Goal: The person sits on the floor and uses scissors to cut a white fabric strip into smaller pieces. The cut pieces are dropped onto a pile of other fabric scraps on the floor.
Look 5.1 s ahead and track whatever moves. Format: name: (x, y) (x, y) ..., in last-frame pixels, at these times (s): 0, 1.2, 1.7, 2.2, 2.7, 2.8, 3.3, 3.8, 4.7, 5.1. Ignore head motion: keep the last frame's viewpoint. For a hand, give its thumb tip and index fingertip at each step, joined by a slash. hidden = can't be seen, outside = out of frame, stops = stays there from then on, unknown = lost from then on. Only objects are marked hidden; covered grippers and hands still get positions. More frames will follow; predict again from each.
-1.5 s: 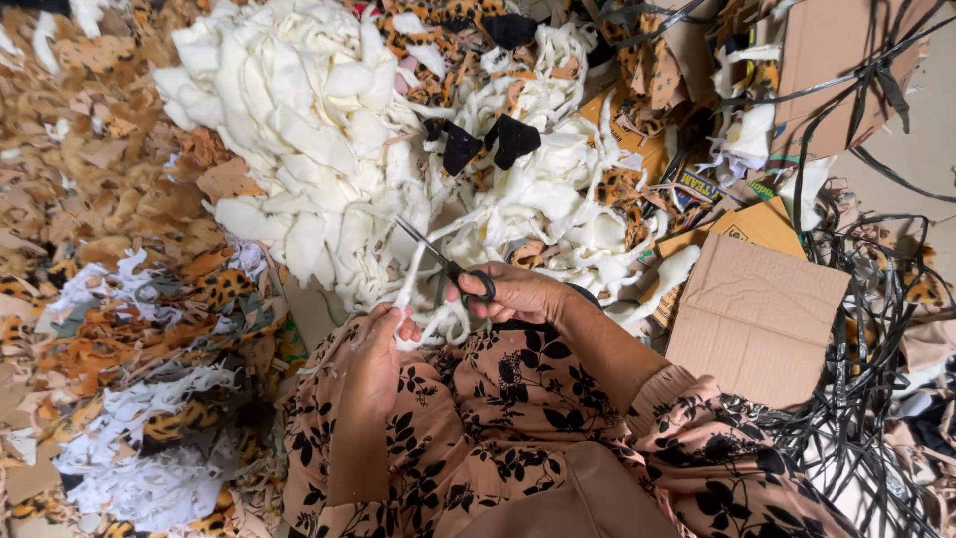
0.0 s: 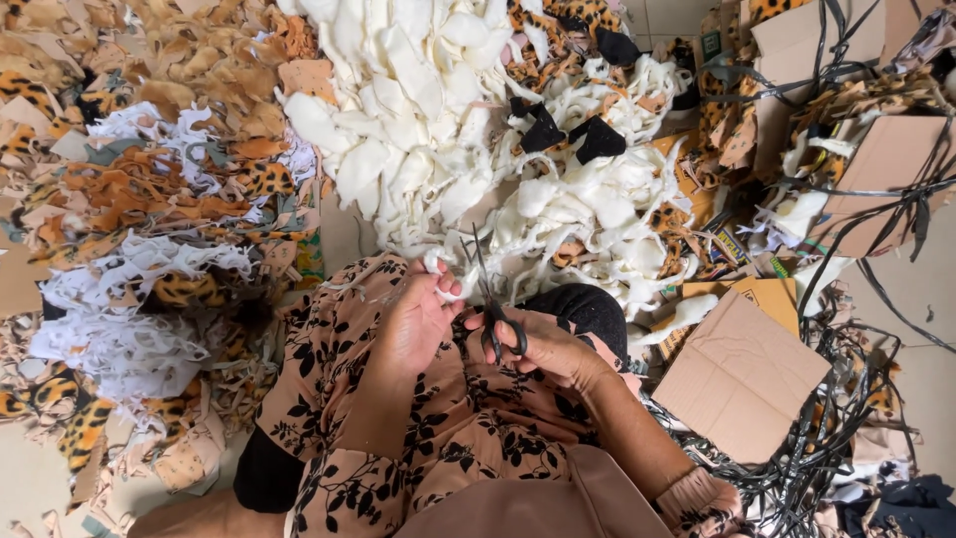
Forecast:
black-handled scissors: (491, 306) (470, 252) (483, 220) (484, 122) (520, 208) (517, 211) (510, 305) (551, 230) (548, 275) (590, 227)
white fabric strip: (456, 278) (429, 260) (443, 257) (484, 268) (484, 268) (484, 268) (473, 284) (492, 295) (492, 258) (487, 277)
left hand: (438, 277)/(435, 271) (416, 254)/(412, 247) (440, 261)/(439, 250) (454, 295)/(458, 269) (463, 281)/(468, 266) (467, 281)/(471, 267) (485, 283)/(486, 269) (482, 288)/(485, 277) (484, 270)/(486, 259) (484, 284)/(485, 277)
right hand: (493, 317)/(477, 331) (459, 269)/(467, 286) (448, 240)/(460, 230) (473, 146)/(480, 116) (539, 228)/(536, 207) (534, 236)/(536, 214) (487, 313)/(495, 297) (512, 243)/(535, 228) (542, 249)/(526, 256) (547, 225)/(581, 209)

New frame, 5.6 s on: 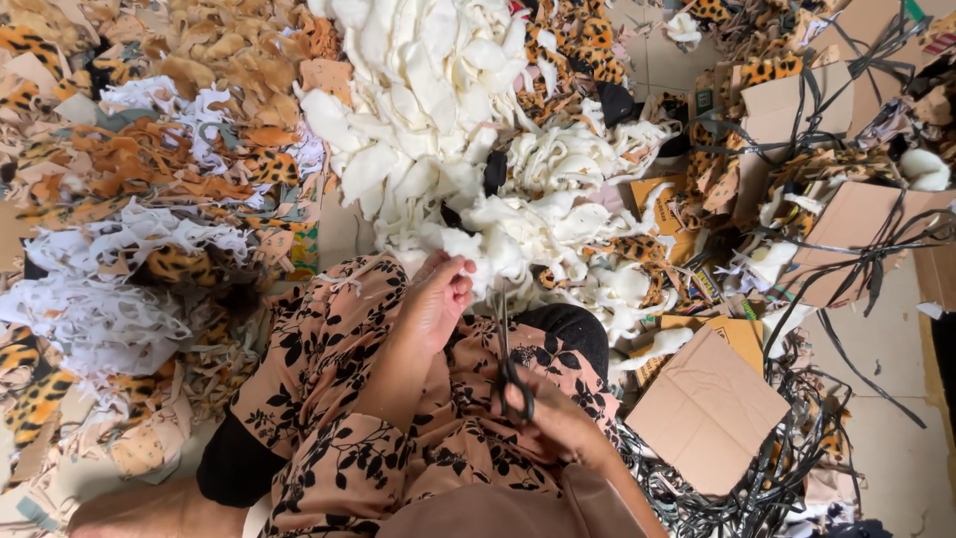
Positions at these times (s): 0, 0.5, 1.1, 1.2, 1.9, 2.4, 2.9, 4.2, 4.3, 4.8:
black-handled scissors: (508, 366) (514, 330) (506, 326) (507, 330) (541, 326) (515, 308) (512, 281) (593, 206) (547, 215) (485, 235)
white fabric strip: (475, 254) (461, 248) (468, 236) (478, 238) (507, 247) (508, 249) (511, 238) (469, 234) (471, 229) (443, 234)
left hand: (459, 261)/(453, 263) (458, 262)/(447, 260) (466, 272)/(451, 244) (480, 274)/(455, 228) (502, 274)/(504, 275) (496, 270)/(498, 276) (490, 246)/(492, 249) (446, 235)/(455, 236) (470, 242)/(475, 245) (473, 268)/(473, 249)
right hand: (511, 396)/(486, 395) (497, 355)/(495, 359) (494, 365)/(479, 338) (491, 373)/(479, 339) (527, 360)/(514, 326) (498, 342)/(483, 316) (487, 312)/(494, 295) (562, 202)/(587, 195) (525, 217)/(538, 216) (447, 272)/(459, 238)

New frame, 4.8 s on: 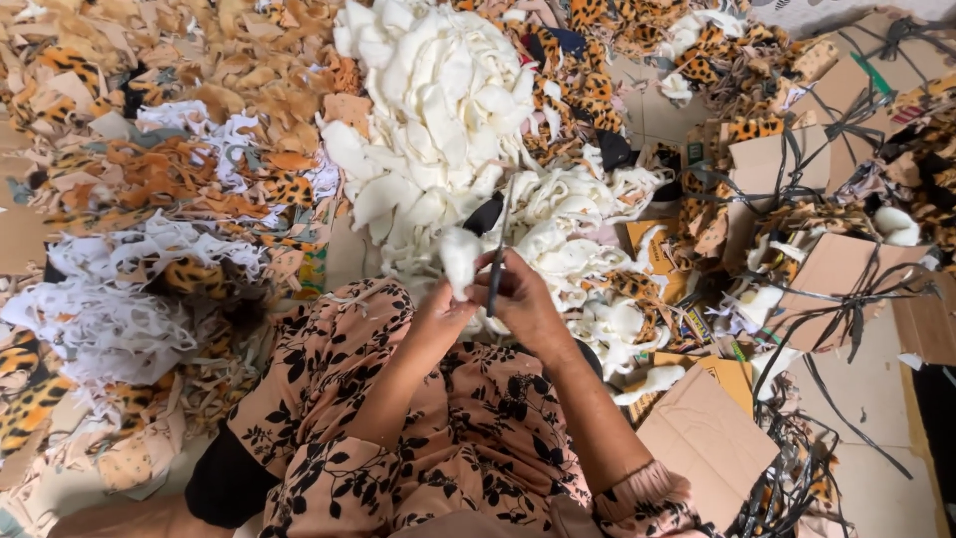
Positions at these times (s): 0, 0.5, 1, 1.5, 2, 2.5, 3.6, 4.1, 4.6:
black-handled scissors: (496, 266) (516, 358) (479, 313) (480, 311) (501, 277) (529, 266) (554, 302) (583, 292) (568, 341)
white fabric strip: (462, 262) (443, 277) (442, 273) (443, 273) (453, 279) (471, 289) (493, 340) (524, 302) (485, 333)
left hand: (481, 296)/(481, 279) (450, 289)/(454, 280) (452, 294)/(458, 283) (446, 294)/(456, 285) (459, 285)/(460, 273) (481, 298)/(455, 298) (500, 333)/(504, 293) (512, 340)/(509, 301) (486, 330)/(490, 306)
right hand: (458, 299)/(471, 267) (506, 385)/(496, 376) (464, 326)/(460, 335) (456, 320)/(462, 330) (460, 309)/(472, 280) (511, 299)/(530, 273) (524, 307)/(529, 309) (550, 282)/(562, 284) (551, 359)/(539, 342)

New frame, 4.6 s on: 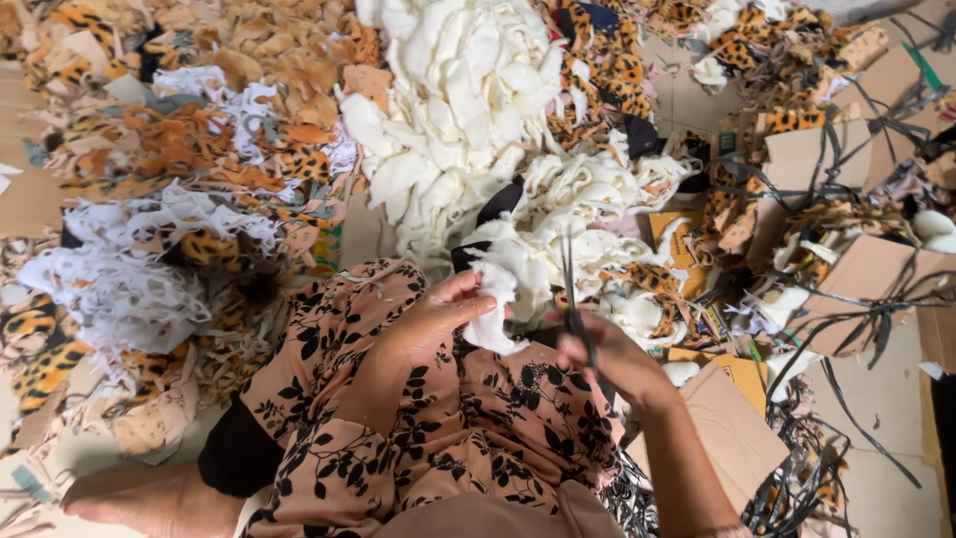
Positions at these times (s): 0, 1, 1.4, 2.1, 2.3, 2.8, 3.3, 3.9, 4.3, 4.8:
black-handled scissors: (575, 321) (534, 344) (533, 329) (523, 319) (524, 316) (527, 316) (517, 282) (544, 216) (518, 247) (496, 360)
white fabric strip: (491, 309) (498, 323) (488, 325) (483, 331) (484, 330) (485, 330) (488, 302) (514, 283) (497, 279) (489, 294)
left hand: (492, 306)/(498, 282) (513, 329)/(522, 313) (513, 317)/(516, 323) (510, 316)/(506, 326) (507, 323)/(501, 336) (522, 326)/(518, 333) (499, 274)/(483, 264) (464, 284)/(471, 269) (465, 299)/(473, 289) (484, 291)/(485, 270)
right hand: (557, 338)/(545, 321) (548, 391)/(510, 365) (562, 360)/(523, 359) (541, 341)/(529, 354) (540, 334)/(529, 347) (519, 344)/(520, 347) (490, 292)/(501, 288) (526, 231)/(542, 214) (508, 266)/(520, 248) (467, 353)/(478, 337)

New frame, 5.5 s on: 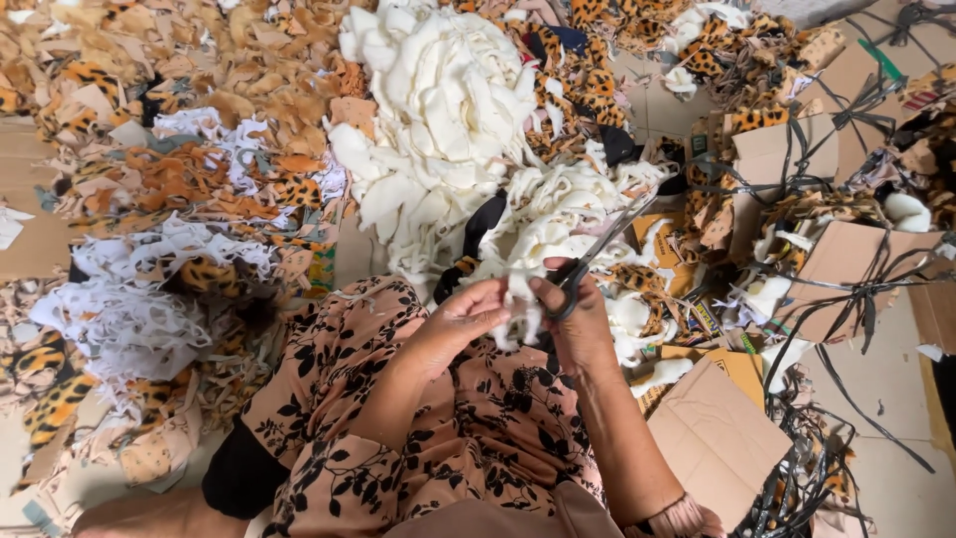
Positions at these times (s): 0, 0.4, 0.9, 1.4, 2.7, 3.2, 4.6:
black-handled scissors: (578, 269) (578, 311) (536, 403) (530, 350) (514, 371) (524, 334) (527, 308)
white fabric strip: (521, 299) (510, 308) (517, 298) (513, 287) (512, 310) (504, 296) (505, 288)
left hand: (511, 315)/(515, 282) (506, 316)/(506, 291) (502, 304)/(508, 311) (509, 308)/(512, 293) (547, 325)/(536, 317) (529, 332)/(519, 326) (511, 316)/(511, 326)
right hand: (525, 281)/(545, 264) (535, 332)/(548, 306) (553, 438)/(498, 422) (529, 363)/(507, 365) (503, 396)/(489, 399) (502, 358)/(507, 371) (519, 305)/(520, 335)

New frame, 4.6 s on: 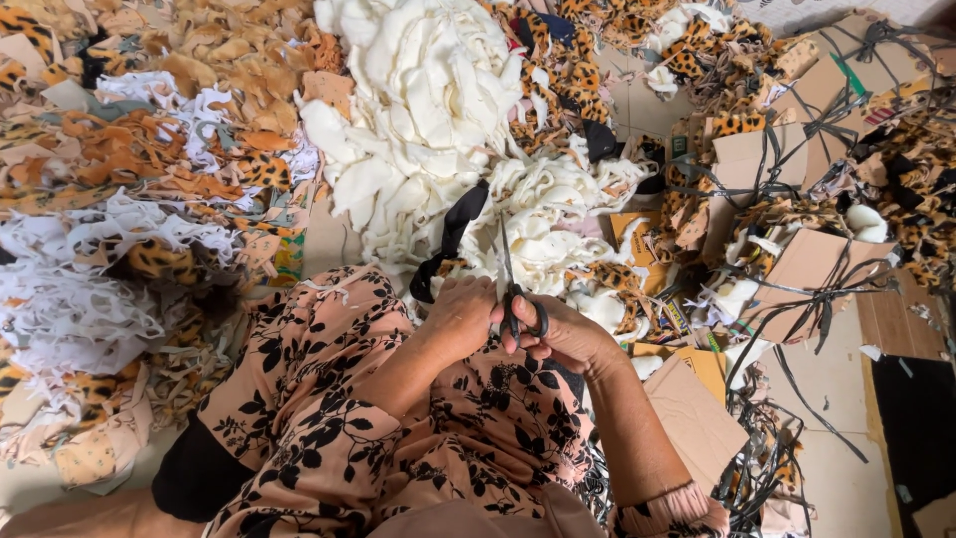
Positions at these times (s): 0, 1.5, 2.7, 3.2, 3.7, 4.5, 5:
black-handled scissors: (512, 293) (564, 221) (517, 328) (522, 329) (512, 295) (508, 276) (561, 254)
white fabric strip: (490, 272) (522, 248) (476, 314) (492, 305) (488, 306) (463, 296) (512, 286)
left hand: (492, 301)/(492, 311) (528, 252)/(521, 240) (485, 301)/(486, 286) (510, 304)/(516, 292) (502, 311)/(516, 297) (457, 238)/(471, 228) (498, 296)/(504, 283)
right hand: (505, 290)/(504, 320) (521, 252)/(537, 228) (515, 351)/(487, 350) (516, 357)/(501, 360) (492, 314)/(497, 335) (465, 298)/(475, 267) (525, 257)/(541, 253)

